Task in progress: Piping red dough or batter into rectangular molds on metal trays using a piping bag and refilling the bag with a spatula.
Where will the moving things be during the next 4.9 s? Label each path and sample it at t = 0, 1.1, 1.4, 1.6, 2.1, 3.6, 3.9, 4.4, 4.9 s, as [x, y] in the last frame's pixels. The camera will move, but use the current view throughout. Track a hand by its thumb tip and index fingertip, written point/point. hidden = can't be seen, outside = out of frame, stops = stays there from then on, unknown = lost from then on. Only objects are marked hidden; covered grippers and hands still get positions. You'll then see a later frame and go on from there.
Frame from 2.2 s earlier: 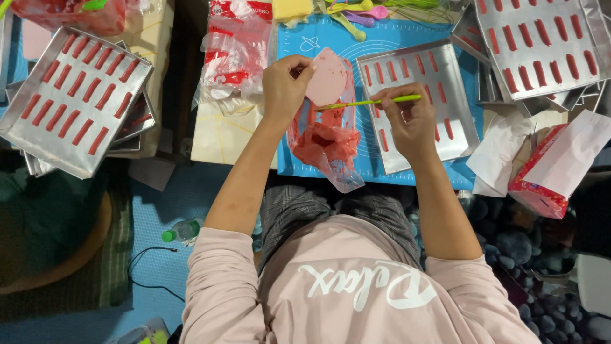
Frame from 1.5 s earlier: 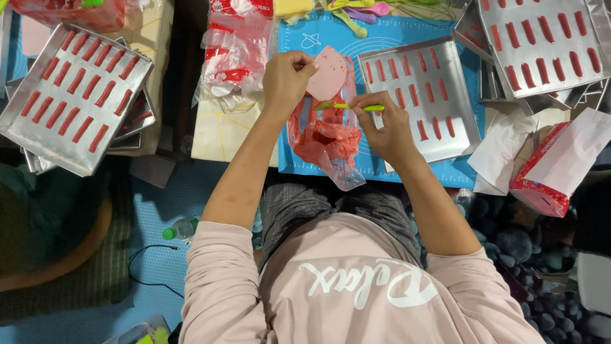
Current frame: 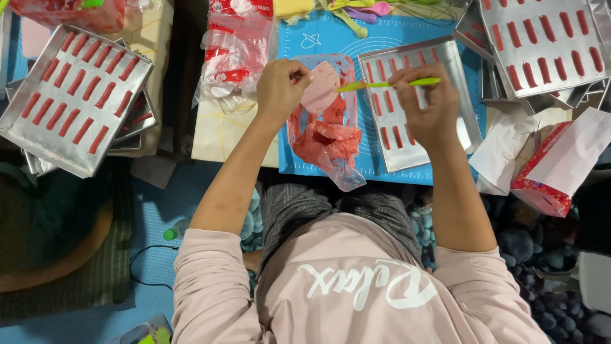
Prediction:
lime green spatula: [388, 84] [362, 108] [397, 78] [384, 94] [369, 110] [381, 80] [377, 85] [394, 77] [381, 97]
left hand: [308, 78]/[306, 83] [314, 71]/[311, 72] [310, 76]/[307, 76] [308, 75]/[306, 75] [307, 73]/[305, 72] [303, 80]/[308, 77] [302, 81]/[306, 78] [302, 79]/[304, 78] [300, 75]/[302, 71]
right hand: [399, 84]/[408, 79] [368, 111]/[376, 107] [412, 81]/[423, 78] [395, 93]/[408, 91] [379, 108]/[387, 104] [391, 83]/[397, 84] [388, 89]/[393, 88] [412, 74]/[419, 74] [398, 93]/[408, 90]

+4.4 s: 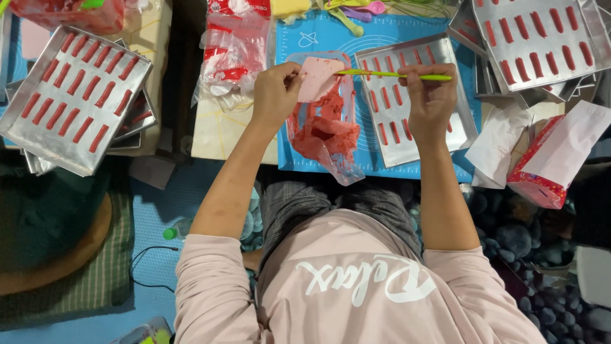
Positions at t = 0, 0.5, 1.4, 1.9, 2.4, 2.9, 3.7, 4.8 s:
lime green spatula: [393, 75] [380, 94] [425, 83] [421, 90] [410, 76] [386, 84] [377, 96] [374, 91]
left hand: [302, 78]/[304, 76] [300, 73]/[301, 69] [292, 76]/[291, 75] [293, 79]/[292, 78] [294, 76]/[293, 74] [303, 82]/[302, 80] [317, 93]/[316, 94] [301, 82]/[297, 86]
right hand: [411, 71]/[418, 71] [397, 90]/[407, 88] [454, 74]/[463, 74] [454, 80]/[459, 79] [435, 68]/[442, 68] [401, 78]/[408, 75] [400, 90]/[399, 85] [392, 88]/[393, 85]

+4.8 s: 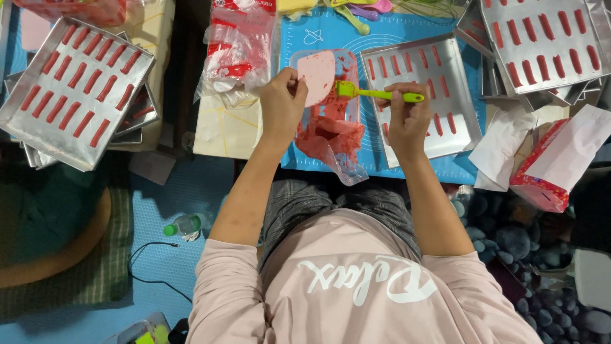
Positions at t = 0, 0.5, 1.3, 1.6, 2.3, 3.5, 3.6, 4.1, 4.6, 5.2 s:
pink plastic dough scraper: [316, 76] [317, 65] [329, 89] [328, 105] [343, 97] [325, 91] [323, 92] [330, 86] [326, 112] [339, 83]
lime green spatula: [379, 94] [357, 75] [348, 35] [351, 40] [308, 39] [293, 56] stops
left hand: [304, 83]/[301, 87] [308, 75]/[305, 72] [312, 85]/[318, 75] [328, 91]/[326, 72] [315, 41]/[318, 34] [302, 64]/[307, 57] stops
right hand: [397, 91]/[398, 87] [364, 74]/[367, 70] [352, 46]/[342, 39] [338, 99]/[340, 92] [352, 90]/[344, 70] [339, 98]/[326, 89] [338, 104]/[325, 95] [342, 78]/[334, 68] [335, 102]/[325, 92] [353, 78]/[353, 69]

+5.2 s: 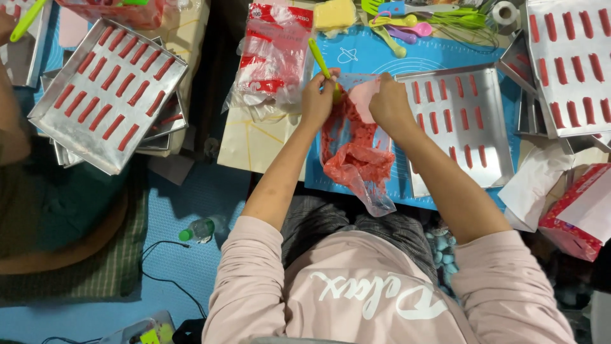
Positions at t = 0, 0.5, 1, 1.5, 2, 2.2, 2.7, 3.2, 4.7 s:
pink plastic dough scraper: [364, 99] [349, 116] [350, 114] [352, 111] [372, 103] [396, 106] [428, 139] [394, 138] [368, 141]
lime green spatula: [324, 67] [324, 67] [322, 67] [323, 66] [317, 65] [322, 70] [341, 148] [343, 152] [335, 134]
left hand: [334, 77]/[339, 71] [333, 76]/[339, 67] [332, 74]/[339, 68] [334, 74]/[340, 69] [329, 75]/[332, 61] [324, 63]/[328, 51] [339, 143]/[345, 134] [344, 149]/[351, 140] [341, 130]/[346, 124]
right hand: [379, 95]/[380, 86] [360, 111]/[361, 103] [356, 111]/[363, 100] [356, 108]/[355, 94] [383, 98]/[389, 82] [411, 102]/[414, 87] [441, 139]/[451, 124] [407, 140]/[406, 127] [385, 150]/[379, 142]

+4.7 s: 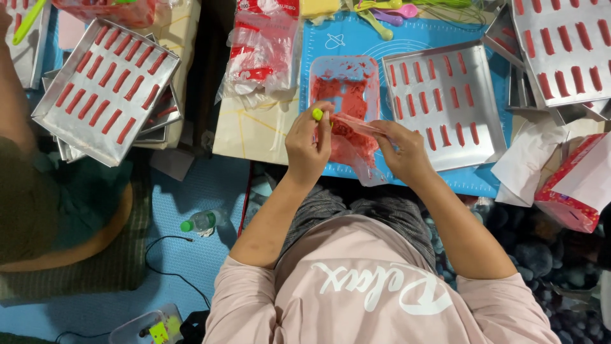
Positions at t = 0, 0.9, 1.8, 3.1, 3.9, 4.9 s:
pink plastic dough scraper: [357, 125] [370, 118] [369, 119] [395, 120] [377, 141] [340, 86]
lime green spatula: [321, 118] [334, 135] [345, 140] [323, 155] [293, 143] [303, 86]
left hand: [327, 113]/[332, 107] [335, 136]/[347, 134] [346, 149]/[360, 144] [327, 155]/[335, 151] [296, 141]/[303, 136] [310, 88]/[311, 81]
right hand: [374, 133]/[368, 126] [391, 116]/[382, 107] [389, 118]/[381, 108] [416, 121]/[410, 113] [394, 144]/[387, 135] [352, 77]/[347, 77]

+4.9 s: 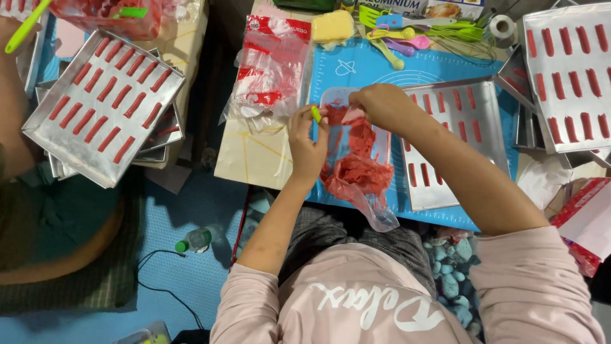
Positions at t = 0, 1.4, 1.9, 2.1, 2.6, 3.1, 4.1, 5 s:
pink plastic dough scraper: [351, 114] [346, 127] [353, 145] [352, 143] [362, 117] [399, 111] [370, 160] [375, 169]
lime green spatula: [317, 116] [317, 95] [320, 97] [321, 97] [320, 97] [316, 96] [332, 191] [325, 177]
clear plastic tub of red batter: [355, 137] [347, 129] [349, 129] [348, 129] [349, 129] [345, 129] [352, 128] [352, 128]
left hand: [324, 117]/[325, 111] [325, 107]/[334, 101] [329, 106]/[333, 104] [328, 107]/[333, 105] [327, 109]/[332, 103] [320, 95]/[326, 88] [336, 186]/[336, 187] [328, 170]/[329, 171]
right hand: [364, 106]/[359, 105] [350, 125]/[343, 123] [340, 151]/[334, 137] [344, 146]/[338, 132] [357, 110]/[350, 102] [412, 100]/[407, 91] [383, 145]/[376, 154] [389, 156]/[378, 157]

